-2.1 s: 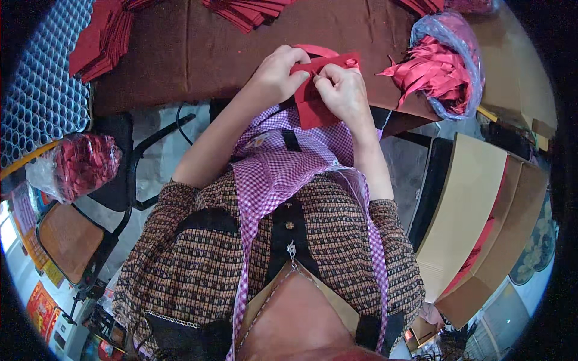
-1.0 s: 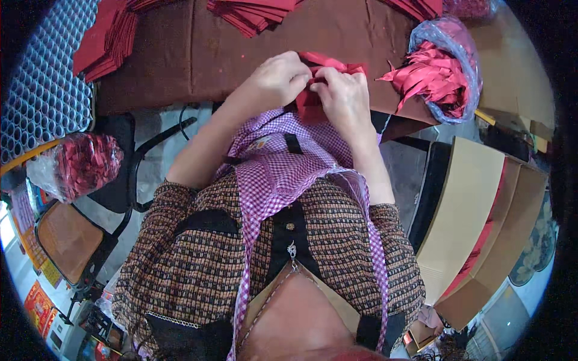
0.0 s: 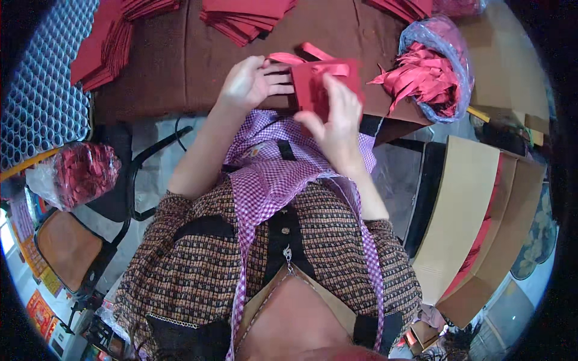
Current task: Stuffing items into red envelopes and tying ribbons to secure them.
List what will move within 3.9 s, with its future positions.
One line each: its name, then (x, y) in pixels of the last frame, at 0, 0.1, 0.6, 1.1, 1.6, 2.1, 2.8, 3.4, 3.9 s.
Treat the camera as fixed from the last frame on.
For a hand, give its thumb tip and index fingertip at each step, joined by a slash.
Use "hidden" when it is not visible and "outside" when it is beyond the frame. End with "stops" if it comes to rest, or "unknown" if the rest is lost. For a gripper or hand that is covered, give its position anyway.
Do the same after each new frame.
red paper gift bag with gold logo: (323, 88) (328, 89) (333, 73) (323, 86) (319, 98) (310, 106) (306, 112) stops
red satin ribbon: (323, 67) (322, 65) (313, 32) (303, 33) (293, 52) (302, 53) stops
red satin ribbon: hidden hidden hidden hidden (392, 79) (380, 81) (376, 81) stops
left hand: (263, 58)/(273, 63) (261, 59)/(269, 66) (261, 38)/(278, 48) (304, 58)/(303, 47) (296, 75)/(294, 73) (305, 82)/(300, 70) (309, 86)/(307, 71) (311, 88)/(313, 82) (309, 85)/(311, 78)
right hand: (296, 119)/(327, 75) (290, 124)/(318, 82) (351, 103)/(353, 80) (348, 94)/(343, 81) (374, 90)/(374, 77) (341, 88)/(343, 85) (325, 84)/(329, 82) (323, 88)/(328, 89) (325, 86)/(327, 84)

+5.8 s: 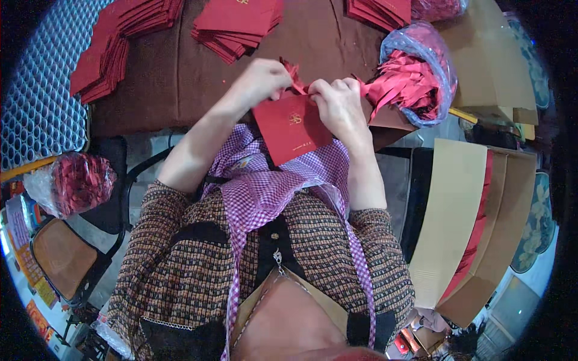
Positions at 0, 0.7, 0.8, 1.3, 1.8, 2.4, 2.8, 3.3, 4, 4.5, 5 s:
red paper gift bag with gold logo: (294, 123) (295, 123) (294, 123) (295, 122) (283, 117) (280, 114) (295, 126) (294, 131) (303, 124) stops
red satin ribbon: (289, 69) (275, 82) (275, 81) (276, 83) (267, 79) (260, 75) (280, 81) (282, 84) (285, 77) stops
red satin ribbon: (305, 89) (327, 103) (326, 102) (324, 102) (313, 96) (317, 87) (320, 96) (301, 78) (303, 72) stops
red satin ribbon: hidden (362, 86) (363, 87) (356, 77) (348, 66) stops
left hand: (285, 80)/(285, 85) (270, 105)/(266, 98) (266, 104)/(265, 98) (265, 105)/(266, 100) (252, 97)/(253, 95) (252, 93)/(253, 92) (273, 100)/(275, 97) (273, 109)/(274, 104) (278, 100)/(282, 100) (280, 101)/(282, 99) (281, 103)/(284, 99)
right hand: (315, 95)/(314, 92) (364, 89)/(364, 84) (364, 94)/(365, 93) (359, 80)/(362, 79) (382, 83)/(384, 79) (363, 102)/(364, 92) (336, 104)/(334, 88) (301, 98)/(300, 93) (302, 109)/(304, 103) (298, 105)/(302, 102) (299, 105)/(302, 104)

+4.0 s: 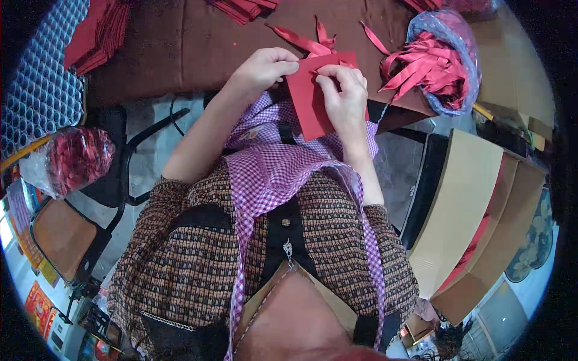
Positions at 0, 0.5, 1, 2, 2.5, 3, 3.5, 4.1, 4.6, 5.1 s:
left hand: (295, 67)/(299, 67) (297, 68)/(299, 66) (298, 70)/(301, 67) (296, 72)/(299, 68) (301, 73)/(303, 65) (302, 73)/(301, 61) (301, 71)/(302, 63) (305, 69)/(308, 59) stops
right hand: (322, 79)/(324, 73) (318, 74)/(321, 71) (318, 74)/(321, 73) (321, 75)/(324, 71) (315, 77)/(319, 74) (316, 75)/(319, 72) (312, 71)/(315, 65) (328, 71)/(335, 64) (322, 70)/(331, 65) (319, 71)/(327, 64)

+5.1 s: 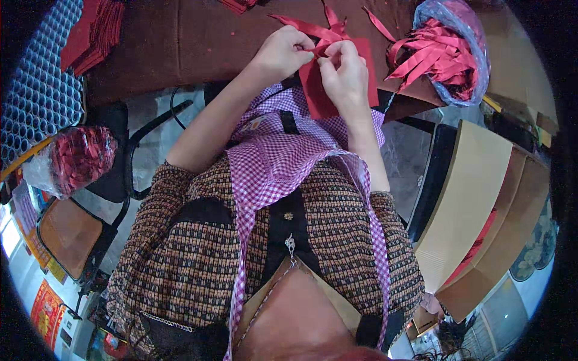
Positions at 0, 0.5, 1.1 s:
red paper gift bag with gold logo: (332, 79) (330, 78) (340, 89)
red satin ribbon: (311, 29) (316, 29) (322, 35)
right hand: (323, 59)/(331, 52) (332, 55)/(334, 37) (345, 59)/(341, 50)

